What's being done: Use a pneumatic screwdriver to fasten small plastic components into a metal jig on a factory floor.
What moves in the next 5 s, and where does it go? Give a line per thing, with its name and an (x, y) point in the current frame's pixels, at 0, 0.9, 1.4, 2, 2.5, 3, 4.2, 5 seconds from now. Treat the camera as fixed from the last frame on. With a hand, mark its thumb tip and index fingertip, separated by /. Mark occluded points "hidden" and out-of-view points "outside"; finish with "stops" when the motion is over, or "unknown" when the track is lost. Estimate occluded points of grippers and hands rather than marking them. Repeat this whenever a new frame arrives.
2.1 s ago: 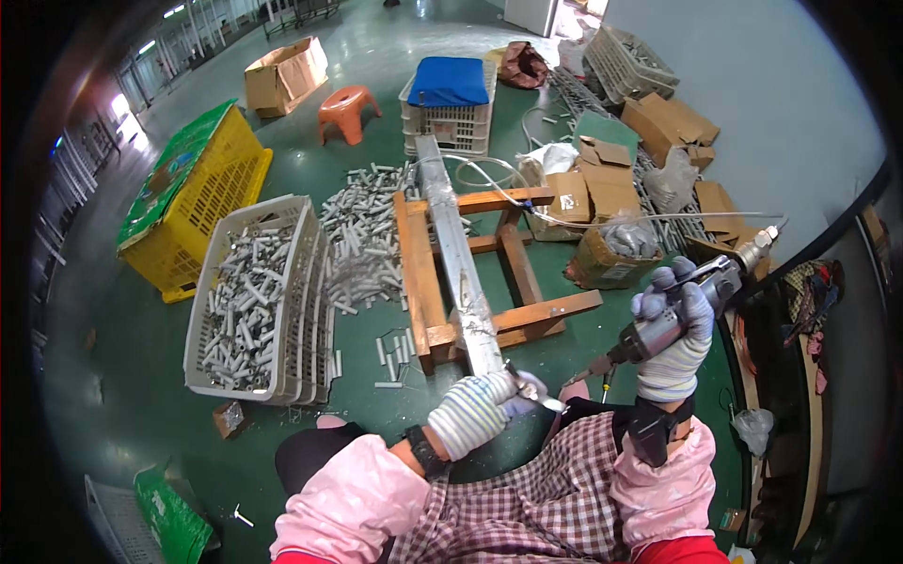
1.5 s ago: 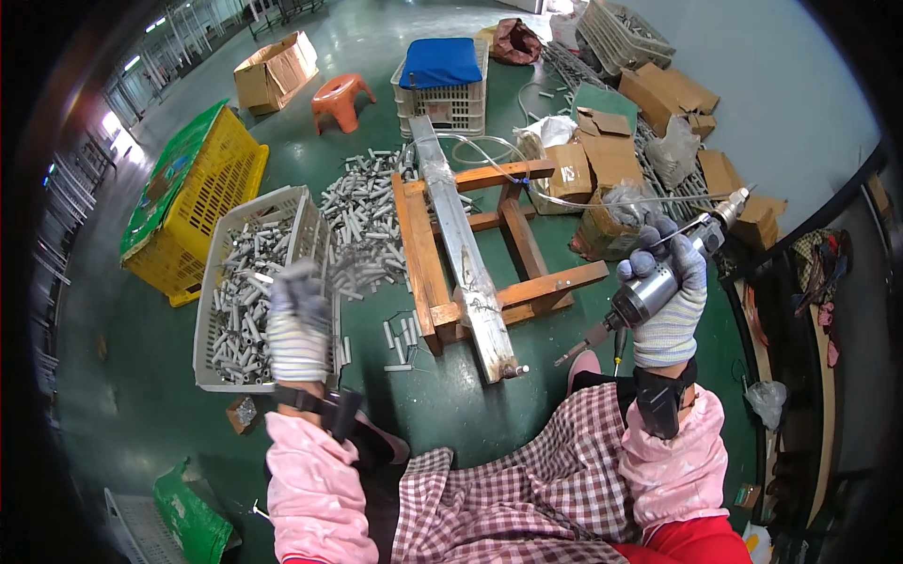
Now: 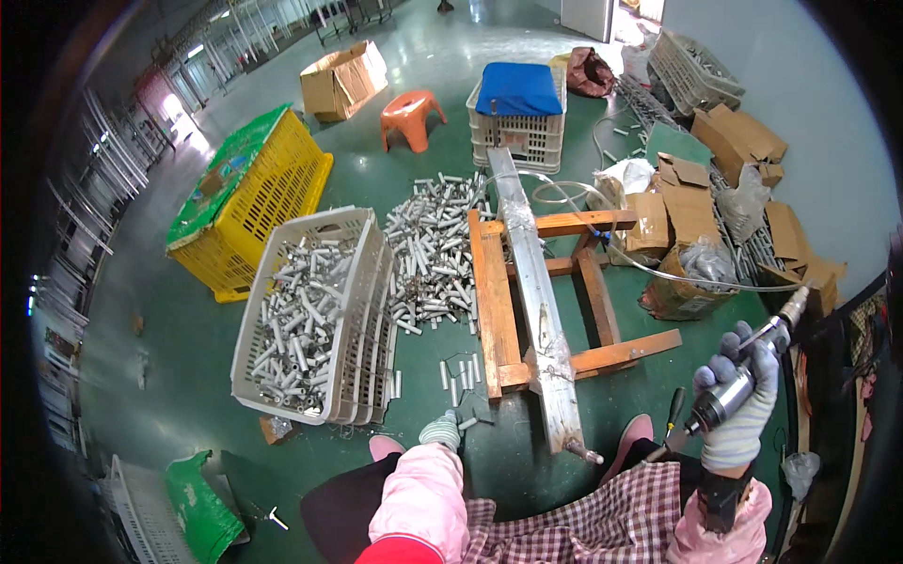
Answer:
pneumatic screwdriver with air hose: (742, 375) (743, 382) (782, 398) (781, 422) (774, 424) (757, 443) (729, 447) (721, 472)
small grey tube component with metal lever: (467, 423) (531, 424) (580, 435) (583, 444) (585, 445) (590, 447) (592, 440) (606, 452)
left hand: (457, 427)/(452, 420) (599, 456)/(602, 441) (593, 459)/(593, 445) (606, 462)/(605, 434) (612, 464)/(606, 438) (609, 468)/(605, 447) (603, 468)/(605, 451) (602, 466)/(606, 448)
right hand: (766, 345)/(747, 325) (766, 348)/(749, 331) (811, 369)/(798, 335) (777, 418)/(778, 357) (754, 426)/(765, 362) (681, 472)/(710, 398) (644, 451)/(675, 419) (628, 480)/(650, 452)

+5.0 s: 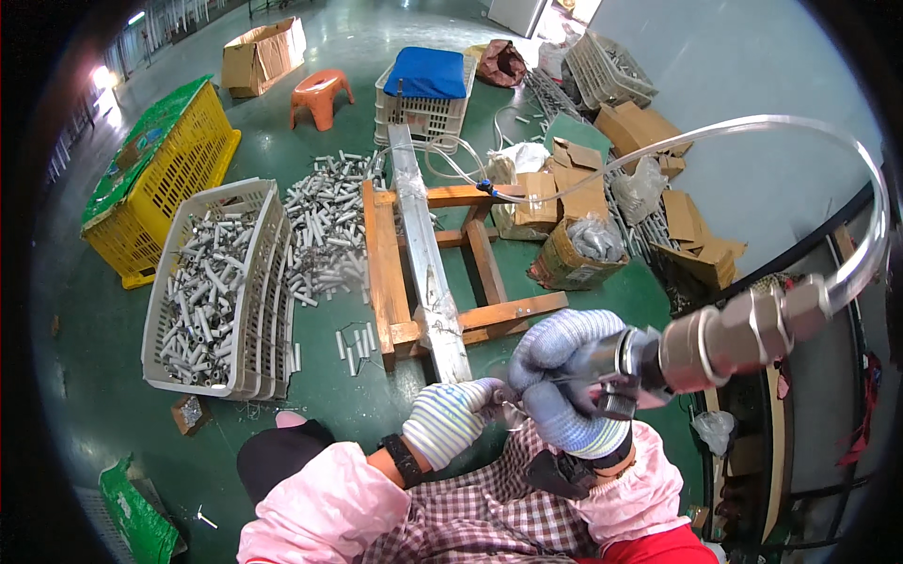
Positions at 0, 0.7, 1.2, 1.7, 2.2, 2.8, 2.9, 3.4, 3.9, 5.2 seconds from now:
pneumatic screwdriver with air hose: (607, 371) (673, 326) (671, 320) (672, 320) (668, 319) (664, 317) (664, 317) (665, 318) (645, 316) (616, 321)
small grey tube component with metal lever: (505, 403) (502, 397) (492, 395) (498, 397) (501, 393) (501, 396) (501, 396) (499, 391) (343, 344) hidden
left hand: (500, 406)/(502, 390) (516, 409)/(511, 396) (520, 406)/(503, 397) (529, 403)/(508, 394) (529, 392)/(501, 392) (516, 400)/(524, 373) (516, 401)/(525, 373) (509, 397)/(511, 380) (340, 331)/(364, 337) (352, 369)/(349, 373)
right hand: (518, 387)/(531, 352) (690, 317)/(678, 272) (695, 299)/(679, 269) (705, 296)/(687, 269) (699, 293)/(681, 269) (691, 292)/(675, 271) (692, 291)/(676, 271) (697, 290)/(680, 272) (679, 284)/(661, 266) (636, 280)/(611, 261)

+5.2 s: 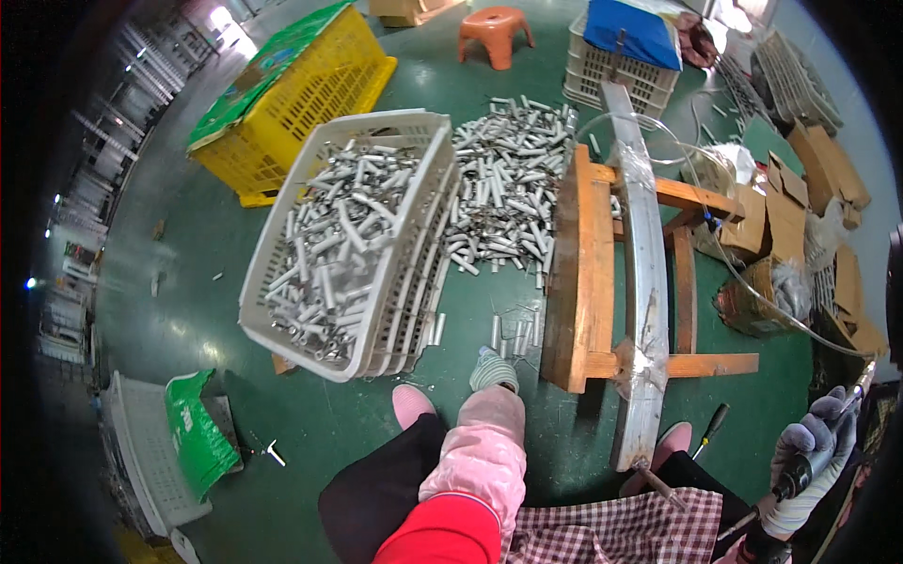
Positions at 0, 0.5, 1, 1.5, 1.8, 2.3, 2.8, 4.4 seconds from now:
pneumatic screwdriver with air hose: (815, 454) (819, 450) (827, 468) (838, 483) hidden hidden hidden hidden
small grey tube component with metal lever: (502, 350) (545, 394) (642, 492) (661, 480) (668, 483) (671, 491) stops
left hand: (495, 356)/(489, 357) (502, 351)/(484, 348) (679, 516)/(683, 499) (667, 497)/(665, 478) (672, 498)/(676, 471) (689, 507)/(684, 474) (685, 505)/(682, 485) (673, 504)/(673, 490)
right hand: (849, 418)/(842, 383) (853, 426)/(846, 397) (861, 443)/(857, 420) unknown

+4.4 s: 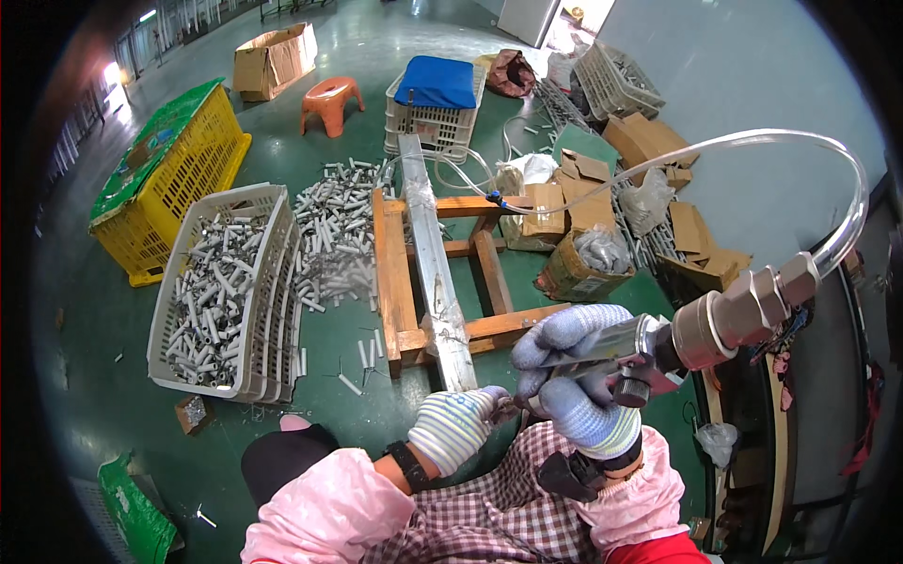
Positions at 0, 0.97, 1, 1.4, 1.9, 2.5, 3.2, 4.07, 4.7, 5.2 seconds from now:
pneumatic screwdriver with air hose: (612, 364) (619, 357) (618, 356) (669, 344) (679, 332) (662, 325) (640, 324) (621, 324) (641, 330) (684, 342)
small grey tube component with metal lever: (502, 406) (504, 405) (502, 405) (505, 406) (513, 400) (311, 267) hidden hidden hidden hidden
small grey tube component with metal lever: (350, 384) (350, 384) (350, 384) (350, 384) (350, 384) (350, 384) (350, 384) (346, 357) (520, 404) (509, 399)
left hand: (498, 413)/(495, 404) (494, 410)/(499, 399) (495, 410)/(499, 399) (521, 405)/(525, 379) (522, 408)/(529, 381) (288, 268)/(311, 265) (361, 399)/(352, 400) (352, 358)/(344, 361) (506, 405)/(506, 396) (502, 414)/(496, 400)
right hand: (539, 394)/(554, 331) (558, 382)/(578, 317) (562, 381)/(581, 315) (677, 334)/(676, 290) (703, 313)/(689, 279) (693, 302)/(676, 277) (673, 291)/(647, 271) (656, 293)/(628, 273) (663, 307)/(643, 288) (712, 333)/(698, 289)

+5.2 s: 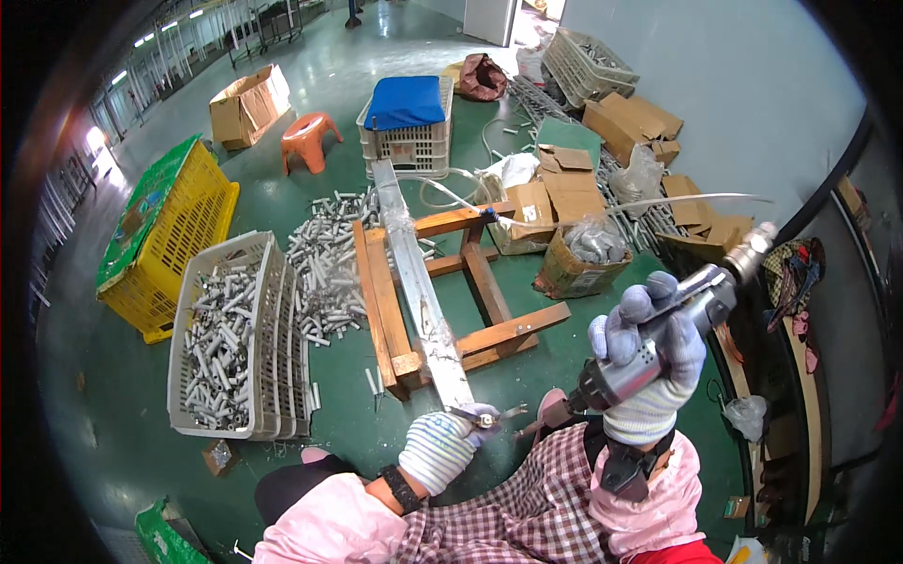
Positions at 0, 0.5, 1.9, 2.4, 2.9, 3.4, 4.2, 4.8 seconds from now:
pneumatic screwdriver with air hose: (655, 341) (616, 364) (552, 390) (558, 382) (567, 385) (657, 327) (656, 334) (621, 353)
left hand: (495, 428)/(490, 415) (495, 426)/(487, 415) (489, 431)/(488, 419) (499, 432)/(495, 415) (499, 430)/(488, 418) (500, 440)/(509, 416) stops
right hand: (687, 327)/(665, 279) (595, 372)/(599, 307) (478, 428)/(486, 362) (485, 415)/(491, 354) (502, 412)/(515, 348) (679, 314)/(662, 273) (672, 318)/(658, 281) (635, 347)/(622, 292)

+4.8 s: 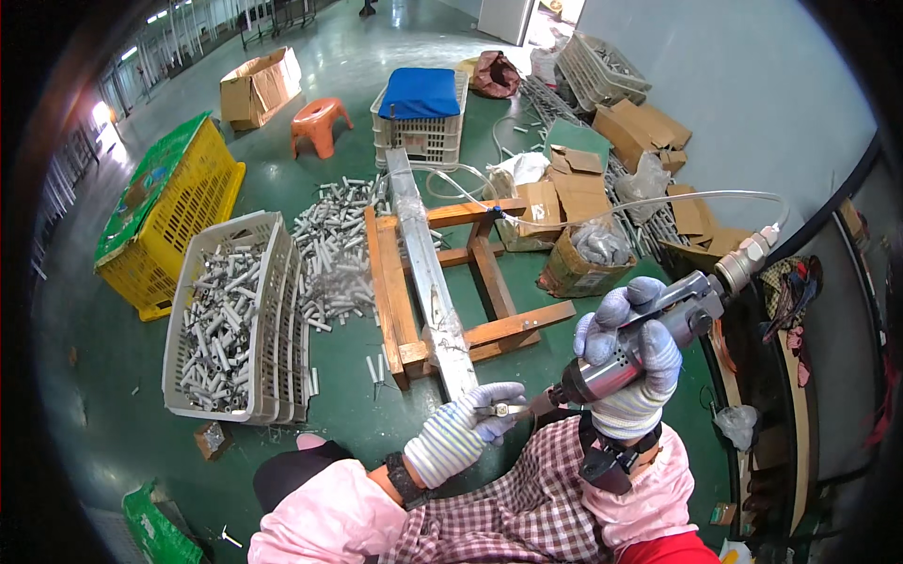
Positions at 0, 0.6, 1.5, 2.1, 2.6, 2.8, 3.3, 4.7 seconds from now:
pneumatic screwdriver with air hose: (643, 341) (624, 354) (607, 363) (660, 352) (672, 352) (671, 353) (636, 368) (580, 381)
left hand: (513, 417)/(523, 400) (512, 416)/(513, 403) (509, 419)/(506, 402) (513, 419)/(516, 403) (525, 413)/(523, 397) (522, 412)/(515, 400) (512, 417)/(510, 388) (502, 419)/(502, 406)
right hand: (657, 335)/(646, 285) (603, 366)/(609, 304) (530, 392)/(546, 336) (662, 352)/(666, 290) (678, 353)/(679, 288) (680, 351)/(682, 289) (613, 381)/(624, 315) (509, 412)/(519, 355)

